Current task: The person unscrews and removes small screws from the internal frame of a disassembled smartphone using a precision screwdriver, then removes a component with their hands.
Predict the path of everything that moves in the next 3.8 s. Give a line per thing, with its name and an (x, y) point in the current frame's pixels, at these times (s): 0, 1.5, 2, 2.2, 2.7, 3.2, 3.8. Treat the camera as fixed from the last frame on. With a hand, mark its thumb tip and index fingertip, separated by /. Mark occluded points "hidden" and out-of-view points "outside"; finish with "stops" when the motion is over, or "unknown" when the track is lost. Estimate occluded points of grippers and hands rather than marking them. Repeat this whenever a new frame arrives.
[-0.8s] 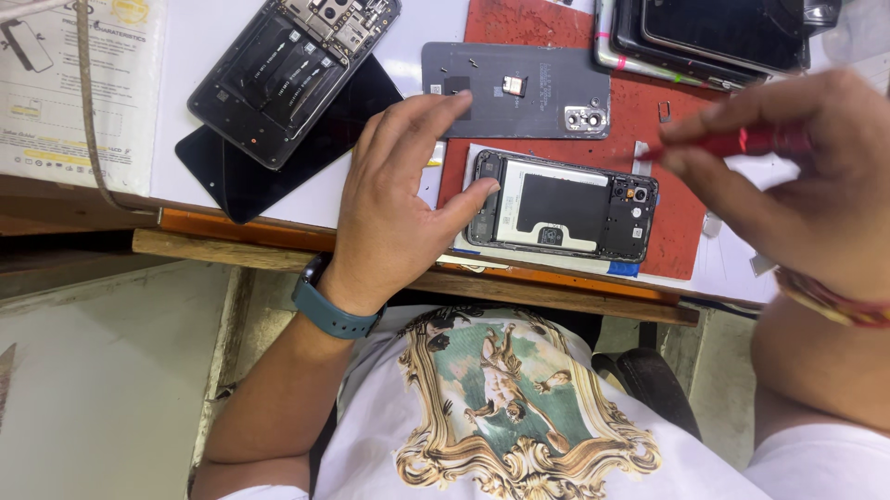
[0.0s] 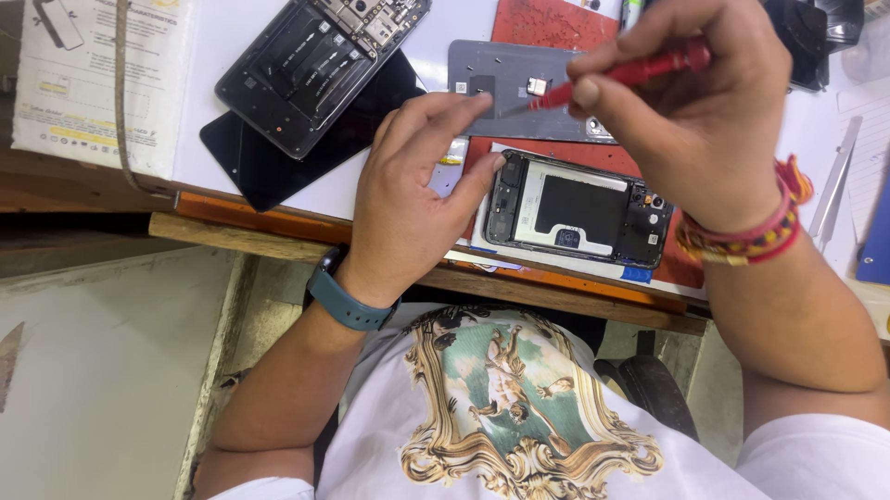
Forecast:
red precision screwdriver: (615, 78) (573, 223) (526, 237) (549, 229) (544, 231) (540, 235) (541, 222)
left hand: (499, 164)/(490, 102) (494, 179)/(502, 111) (496, 181)/(502, 113) (494, 179)/(502, 113) (492, 179)/(501, 114) (494, 181)/(502, 116) (488, 163)/(488, 96)
right hand: (589, 82)/(638, 54) (550, 237)/(570, 211) (546, 260)/(547, 242) (545, 256)/(555, 228) (537, 257)/(544, 223) (533, 261)/(535, 221) (543, 254)/(545, 217)

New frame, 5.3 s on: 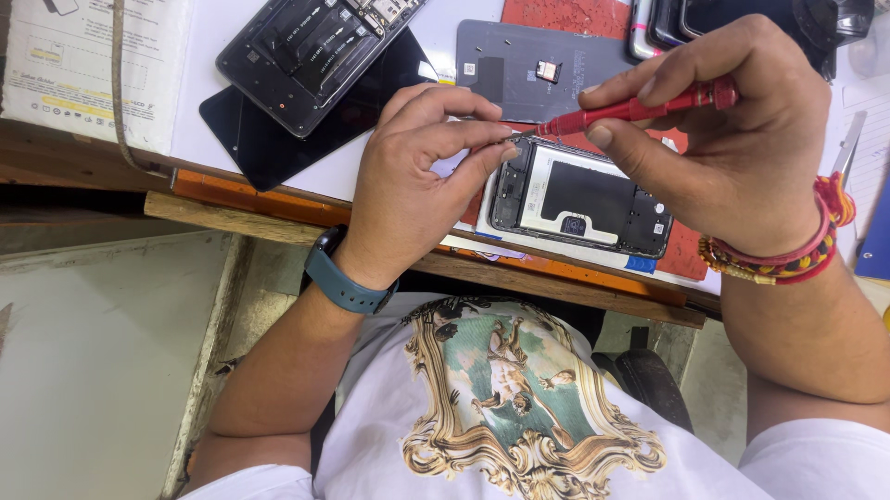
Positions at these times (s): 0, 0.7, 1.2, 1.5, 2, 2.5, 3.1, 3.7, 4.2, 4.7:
red precision screwdriver: (633, 111) (628, 125) (640, 162) (598, 189) (581, 205) (588, 186) (588, 190) (586, 192) (589, 155) (590, 159)
left hand: (509, 152)/(509, 134) (505, 155)/(505, 140) (504, 153)/(505, 140) (503, 151)/(505, 138) (504, 153)/(505, 140) (507, 158)/(506, 141) (507, 167)/(503, 154) (511, 170)/(494, 165) (512, 172)/(505, 159) (511, 175)/(506, 160)
right hand: (603, 118)/(669, 93) (603, 133)/(668, 109) (619, 174)/(671, 152) (584, 212)/(617, 186) (570, 225)/(595, 209) (568, 221)/(592, 181) (564, 224)/(585, 182) (569, 221)/(579, 191) (570, 177)/(619, 162) (573, 183)/(617, 170)

